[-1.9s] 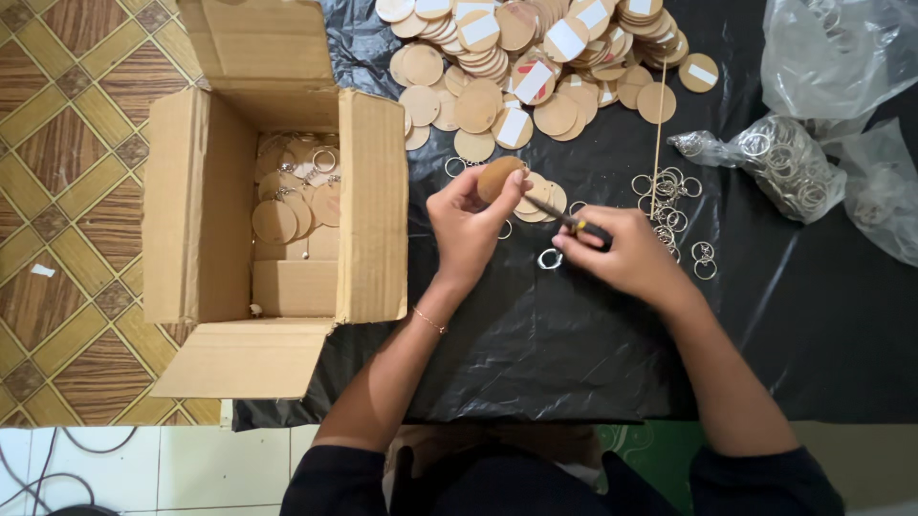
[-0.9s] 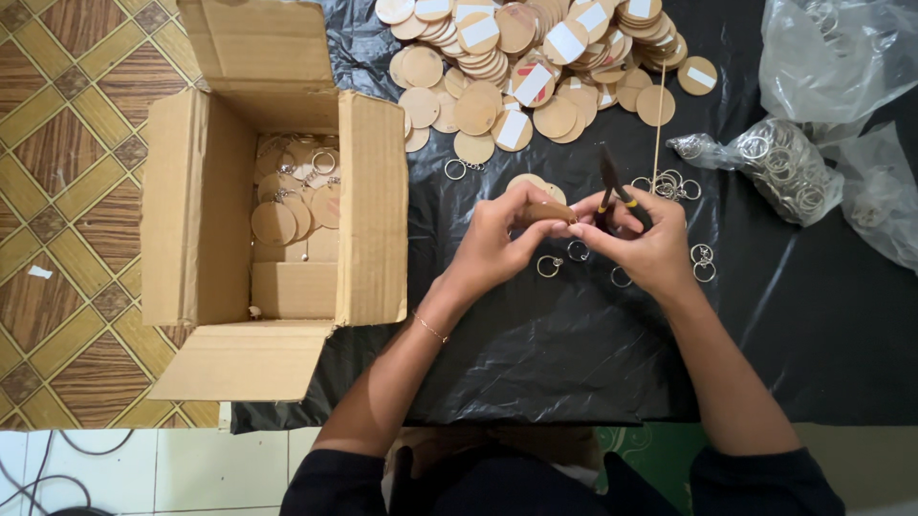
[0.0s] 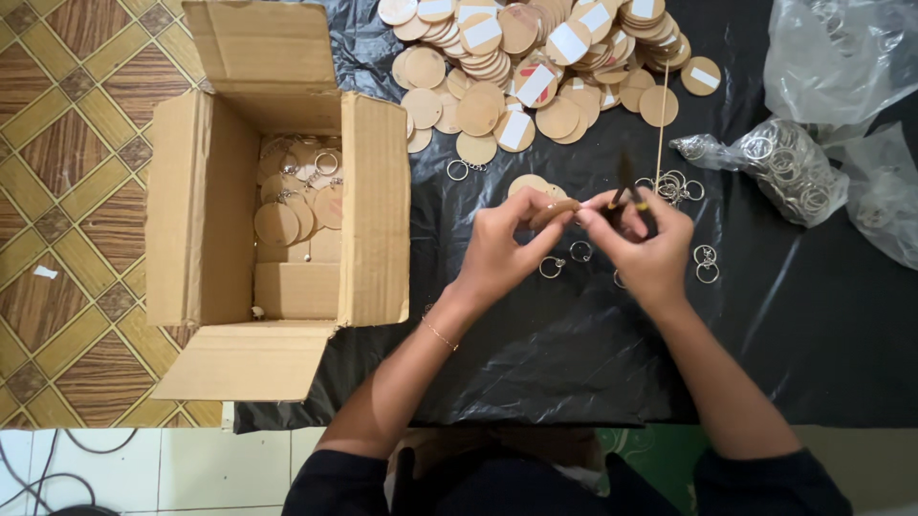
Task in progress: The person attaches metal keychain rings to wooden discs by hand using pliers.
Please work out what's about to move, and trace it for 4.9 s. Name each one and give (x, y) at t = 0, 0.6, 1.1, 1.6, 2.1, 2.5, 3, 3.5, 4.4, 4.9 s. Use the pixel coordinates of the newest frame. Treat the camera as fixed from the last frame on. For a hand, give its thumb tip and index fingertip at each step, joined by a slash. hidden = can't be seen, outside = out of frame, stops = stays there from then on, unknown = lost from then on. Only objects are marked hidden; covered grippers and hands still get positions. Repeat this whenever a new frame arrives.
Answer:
black and yellow pliers: (627, 183) (631, 186) (633, 185) (592, 200) (591, 210) (661, 165) stops
round wooden disc with white label: (554, 214) (557, 224) (552, 221) (474, 175) (489, 182) (542, 217) (551, 227) (550, 227) (547, 226) (548, 219)
metal keychain ring with chain: (551, 268) (551, 268) (551, 268) (551, 268) (565, 248) (600, 220) (587, 211) stops
left hand: (567, 221)/(560, 214) (581, 232)/(573, 223) (570, 218)/(578, 208) (496, 168)/(498, 151) (510, 176)/(511, 160) (563, 221)/(570, 200) (569, 227)/(575, 212) (569, 225)/(574, 213) stops
right hand: (585, 211)/(611, 235) (589, 206)/(627, 244) (593, 209)/(630, 242) (565, 232)/(610, 235) (562, 248)/(573, 237) (608, 208)/(657, 221) (603, 199)/(645, 221) stops

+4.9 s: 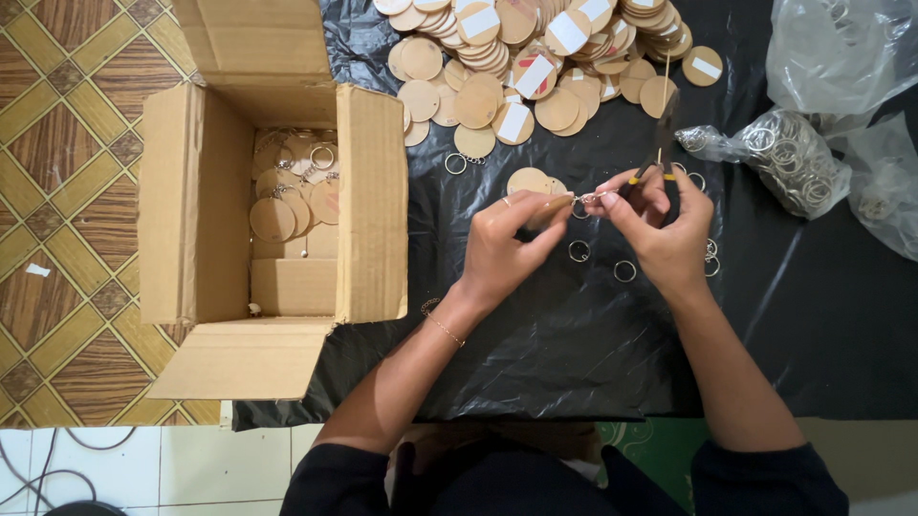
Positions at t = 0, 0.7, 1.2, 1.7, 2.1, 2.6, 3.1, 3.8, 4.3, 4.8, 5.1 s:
black and yellow pliers: (661, 155) (655, 155) (664, 154) (667, 154) (664, 154) (662, 156) (640, 169) (632, 169) (614, 186) (600, 201) (598, 203)
round wooden disc with white label: (548, 212) (548, 205) (554, 211) (560, 215) (560, 214) (558, 212) (546, 205) (561, 222) (565, 239) stops
metal keychain ring with chain: (584, 205) (584, 205) (586, 206) (587, 206) (588, 206) (588, 207) (573, 212) (582, 212) (578, 229) (574, 233) (570, 232)
left hand: (571, 211)/(569, 202) (565, 200)/(570, 196) (568, 206)/(575, 202) (574, 211)/(580, 207) (575, 212)/(581, 203) (573, 210)/(582, 203) (565, 199)/(567, 195) (570, 216)/(579, 206) (566, 216)/(578, 210) (571, 228)/(573, 216) (571, 229)/(567, 222)
right hand: (605, 192)/(649, 216) (601, 195)/(642, 216) (609, 189)/(649, 211) (612, 187)/(653, 212) (608, 189)/(649, 214) (608, 192)/(648, 219) (582, 209)/(633, 229) (582, 209)/(638, 228) (580, 218)/(614, 225) (572, 224)/(580, 219) (570, 225)/(581, 222)

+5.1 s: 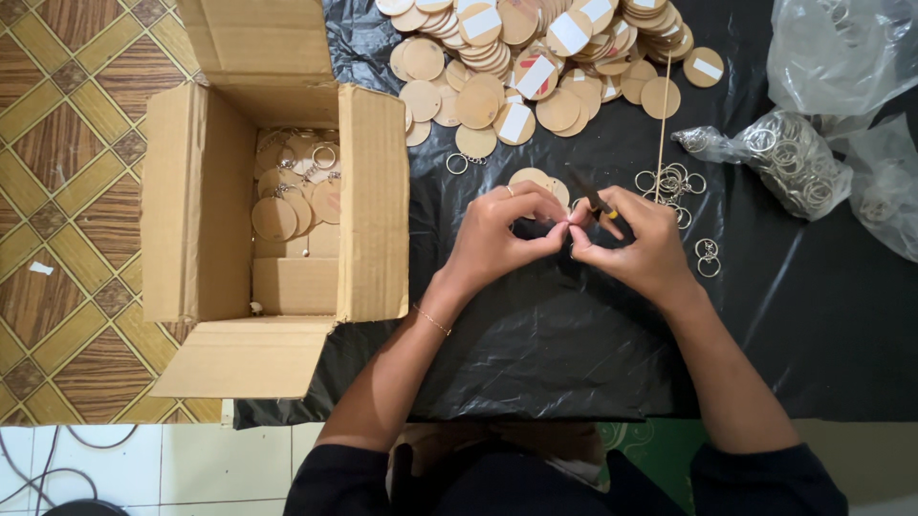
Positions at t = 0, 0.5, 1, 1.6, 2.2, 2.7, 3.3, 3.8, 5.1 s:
black and yellow pliers: (598, 204) (603, 183) (587, 193) (597, 183) (593, 185) (586, 183) stops
round wooden disc with white label: (564, 241) (546, 202) (539, 197) (531, 189) (532, 190) (535, 195) stops
metal keychain ring with chain: (571, 232) (549, 202) (542, 199) (531, 195) (530, 196) (538, 198) (538, 199) stops
left hand: (572, 229)/(568, 222) (555, 207)/(548, 204) (539, 190)/(533, 188) (526, 182)/(523, 182) (527, 182)/(523, 181) (534, 189)/(532, 186) stops
right hand: (571, 225)/(582, 222) (612, 197)/(607, 217) (593, 213)/(613, 213) (607, 210)/(603, 217) (595, 197)/(594, 206) (594, 199)/(604, 198) (592, 202)/(603, 198) stops

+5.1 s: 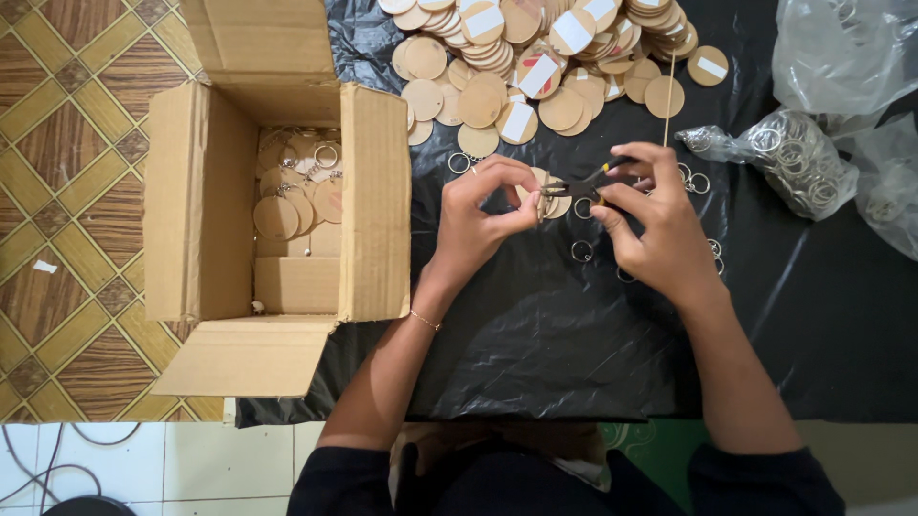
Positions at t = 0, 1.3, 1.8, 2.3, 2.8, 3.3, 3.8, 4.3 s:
black and yellow pliers: (585, 186) (592, 187) (591, 184) (590, 184) (589, 183) (588, 184) (591, 180) (613, 182)
metal keychain ring with chain: (544, 205) (547, 208) (544, 207) (541, 202) (539, 198) (534, 196) (535, 190) (542, 183)
left hand: (543, 191)/(537, 192) (547, 199)/(539, 198) (542, 197)/(537, 195) (544, 195)/(533, 195) (539, 193)/(531, 193) (536, 190)/(527, 192) (548, 203)/(529, 172) (540, 175)/(550, 163)
right hand: (592, 204)/(603, 200) (601, 202)/(613, 199) (605, 201)/(612, 195) (601, 198)/(613, 194) (602, 193)/(612, 190) (599, 191)/(610, 195) (597, 195)/(613, 194) (598, 196)/(624, 217)

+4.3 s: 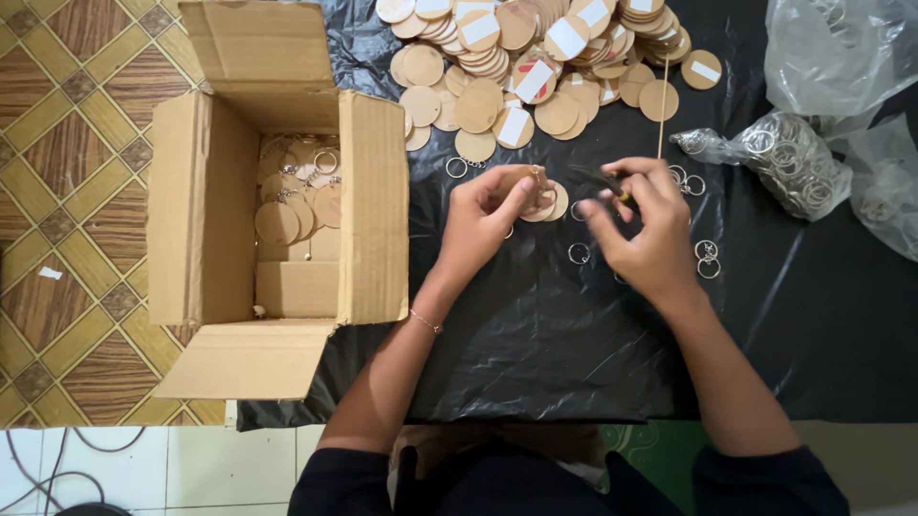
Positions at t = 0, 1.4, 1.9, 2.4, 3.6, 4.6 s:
black and yellow pliers: (608, 185) (644, 168) (659, 166) (644, 171) (632, 171) (640, 171)
round wooden disc with white label: (528, 192) (562, 227) (529, 208) (315, 222) (312, 237) (323, 238)
metal keychain ring with chain: (538, 186) (579, 214) (482, 205) (322, 189) hidden (333, 224)
open cardboard box: (280, 209) (280, 209) (280, 209) (280, 209) (258, 219) (291, 217)
left hand: (536, 179)/(545, 166) (573, 223)/(582, 205) (548, 197)/(539, 186) (326, 210)/(333, 209) (370, 282)/(324, 261) (483, 173)/(472, 158)
right hand: (594, 198)/(619, 219) (606, 180)/(613, 198) (628, 176)/(648, 217) (621, 183)/(613, 174) (607, 190)/(630, 230) (614, 186)/(640, 227)

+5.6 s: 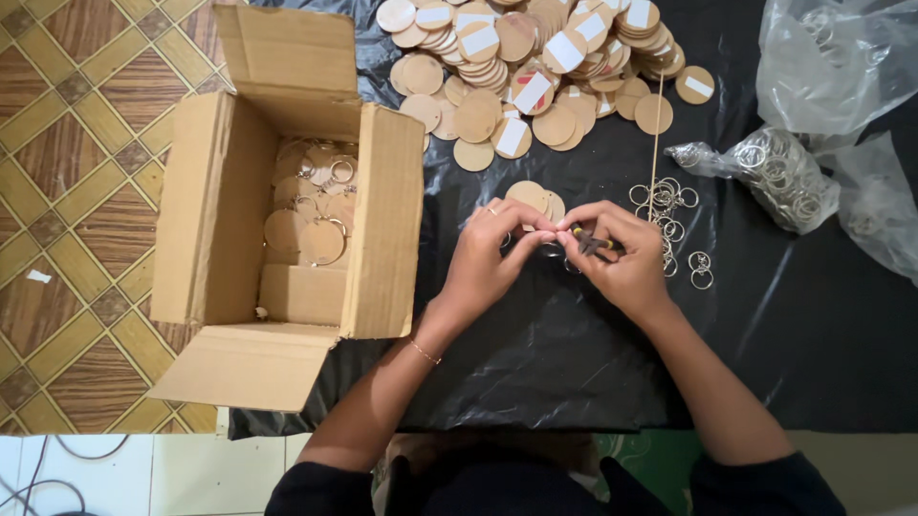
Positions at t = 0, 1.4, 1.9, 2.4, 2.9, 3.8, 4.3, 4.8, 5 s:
black and yellow pliers: (590, 244) (573, 198) (571, 201) (572, 201) (574, 201) (571, 208) (571, 206) (606, 188) (599, 194)
metal keychain ring with chain: (552, 247) (515, 209) (517, 210) (518, 212) (520, 211) (512, 214) (513, 212) (542, 217) (546, 205)
left hand: (555, 235)/(548, 232) (519, 205)/(514, 206) (518, 205)/(513, 206) (522, 209)/(516, 208) (521, 209)/(517, 209) (512, 209)/(510, 213) (511, 204)/(509, 208) (536, 229)/(516, 174) (529, 226)/(514, 182)
right hand: (558, 230)/(595, 259) (588, 212)/(597, 211) (585, 213)/(595, 212) (587, 211)/(598, 210) (588, 212)/(599, 210) (581, 216)/(593, 210) (581, 212)/(596, 208) (624, 196)/(633, 197) (616, 202)/(625, 204)

